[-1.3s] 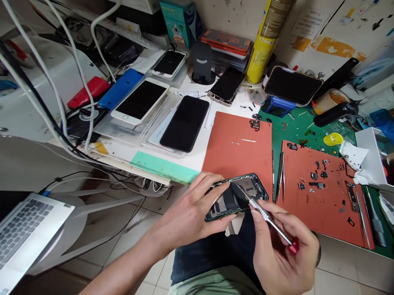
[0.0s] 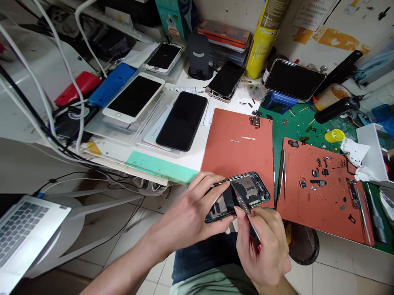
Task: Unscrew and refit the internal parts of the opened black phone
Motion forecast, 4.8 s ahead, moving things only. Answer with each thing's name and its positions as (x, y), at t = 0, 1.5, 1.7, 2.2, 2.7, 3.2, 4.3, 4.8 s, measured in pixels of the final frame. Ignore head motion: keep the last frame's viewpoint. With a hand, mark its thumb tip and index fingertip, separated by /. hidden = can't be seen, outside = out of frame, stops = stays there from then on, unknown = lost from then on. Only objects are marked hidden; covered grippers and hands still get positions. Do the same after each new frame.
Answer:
opened black phone chassis: (237, 197) (237, 196) (237, 195) (237, 194) (239, 215) outside (263, 237) (282, 222)
silver screwdriver with red cap: (247, 213) (247, 215) (249, 217) (253, 214) (288, 267) outside (300, 276) (316, 283)
left hand: (231, 213)/(234, 186) (232, 212)/(234, 186) (232, 213)/(234, 187) (232, 213)/(235, 186) (229, 237)/(236, 190) unknown
right hand: (241, 210)/(245, 216) (242, 209)/(243, 212) (243, 206)/(243, 213) (243, 208)/(251, 208) unknown

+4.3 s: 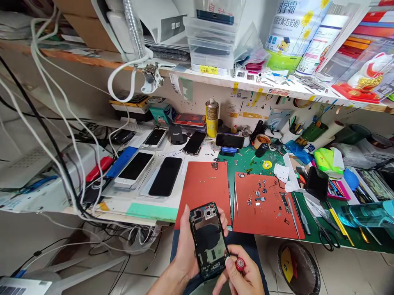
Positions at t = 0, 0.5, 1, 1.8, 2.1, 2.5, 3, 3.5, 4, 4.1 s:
opened black phone chassis: (209, 240) (223, 230) (220, 231) (222, 231) (220, 231) (209, 235) (210, 236) (210, 240) (214, 240) (218, 239)
silver screwdriver with red cap: (239, 266) (245, 265) (242, 265) (244, 265) (244, 266) (237, 265) (238, 265) (239, 269) (244, 266) (248, 267)
left hand: (192, 202)/(219, 215) (205, 208)/(223, 200) (208, 216)/(220, 202) (211, 223)/(221, 208) (205, 213)/(225, 206) (198, 199)/(221, 204) (196, 200)/(219, 205) (193, 202)/(219, 206) (192, 208)/(214, 196) (199, 222)/(210, 197)
right hand: (227, 254)/(217, 256) (235, 249)/(227, 249) (232, 250)/(225, 249) (234, 249)/(227, 249) (233, 250)/(226, 248) (226, 251)/(219, 251) (227, 251)/(217, 251) (226, 253)/(219, 255) (233, 249)/(223, 255) (238, 244)/(228, 250)

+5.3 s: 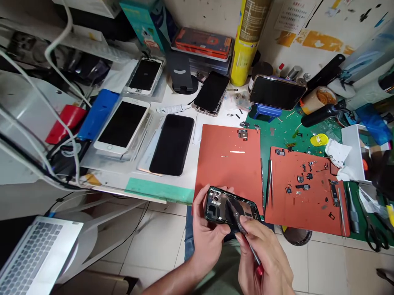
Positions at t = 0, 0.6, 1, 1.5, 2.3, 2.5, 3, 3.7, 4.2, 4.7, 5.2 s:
opened black phone chassis: (232, 210) (232, 209) (232, 210) (231, 210) (231, 208) (231, 208) (231, 210) (225, 239) (228, 250) (233, 248) (240, 246)
silver screwdriver with red cap: (245, 235) (239, 232) (235, 227) (232, 222) (228, 219) (228, 219) (230, 220) (265, 273) (266, 277) (270, 282) (276, 279)
left hand: (228, 229)/(208, 188) (226, 237)/(208, 189) (222, 225)/(208, 188) (216, 223)/(207, 188) (213, 216)/(209, 187) (212, 217)/(209, 187) (213, 221)/(209, 188) (192, 210)/(221, 185) (198, 221)/(235, 194) (207, 215)/(239, 190) (215, 211)/(247, 188)
right hand: (243, 235)/(245, 232) (240, 232)/(238, 231) (235, 230)/(232, 231) (226, 230)/(228, 235) (226, 236)/(223, 241) (226, 240)/(222, 241) (227, 244)/(221, 241) (254, 271)/(239, 263) (252, 276)/(236, 275) (257, 281)/(238, 271) (262, 273)/(243, 266)

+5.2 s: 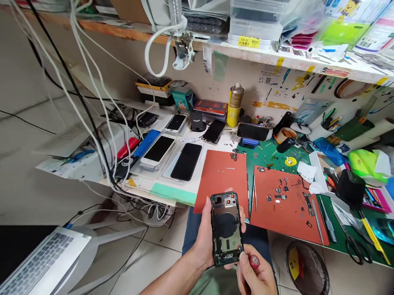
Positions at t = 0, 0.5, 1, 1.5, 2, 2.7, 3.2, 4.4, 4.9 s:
opened black phone chassis: (226, 229) (237, 226) (236, 227) (233, 229) (234, 230) (233, 228) (232, 229) (225, 228) (226, 228)
silver screwdriver with red cap: (254, 263) (260, 256) (259, 257) (259, 259) (260, 259) (261, 260) (260, 261) (255, 263) (255, 263)
left hand: (209, 195)/(233, 189) (228, 218)/(232, 186) (224, 216)/(231, 188) (222, 213)/(227, 185) (222, 214)/(228, 185) (221, 214)/(229, 185) (220, 212)/(227, 186) (209, 190)/(234, 190) (209, 190)/(233, 187)
right hand: (240, 250)/(230, 259) (249, 244)/(239, 266) (248, 243)/(240, 266) (247, 246)/(240, 269) (248, 245)/(239, 266) (248, 245)/(237, 263) (246, 246)/(234, 258) (240, 249)/(226, 256) (240, 248)/(227, 255)

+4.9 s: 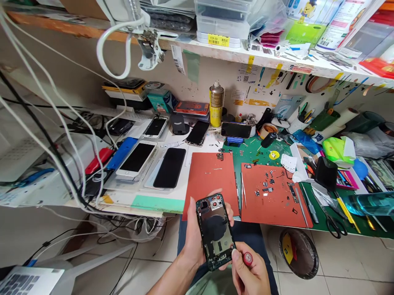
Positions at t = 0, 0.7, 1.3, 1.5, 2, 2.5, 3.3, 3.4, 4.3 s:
opened black phone chassis: (216, 231) (217, 219) (220, 224) (222, 226) (220, 232) (212, 226) (213, 200) stops
silver screwdriver with red cap: (247, 260) (250, 252) (325, 203) (317, 194) (312, 198) stops
left hand: (195, 196)/(220, 188) (204, 190)/(217, 186) unknown
right hand: (232, 249)/(221, 258) (242, 241)/(228, 250) (326, 207)/(314, 204) (319, 199)/(313, 195) (314, 200)/(314, 199) (293, 202)/(295, 201) (229, 188)/(225, 195) (228, 185)/(226, 195) (226, 177)/(222, 179)

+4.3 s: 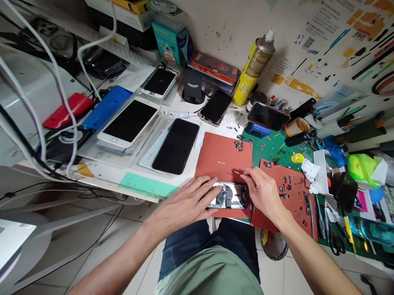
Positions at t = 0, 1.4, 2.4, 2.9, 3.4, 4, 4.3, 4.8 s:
silver screwdriver with red cap: (327, 216) (327, 216) (327, 216) (328, 214) (328, 213) (321, 204) (262, 169) (256, 165)
thin silver metal strip: (239, 172) (228, 183) hidden hidden hidden hidden hidden hidden
left hand: (217, 210)/(222, 192) (228, 216)/(231, 189) (226, 210)/(228, 187) (213, 198)/(227, 195) (217, 200)/(231, 189) (224, 206)/(228, 187) stops
right hand: (245, 174)/(238, 174) (243, 186)/(233, 184) (252, 187)/(246, 186) (325, 226)/(318, 223) (327, 214)/(325, 222) (300, 198)/(331, 188) (254, 168)/(269, 165) (249, 164)/(260, 160)

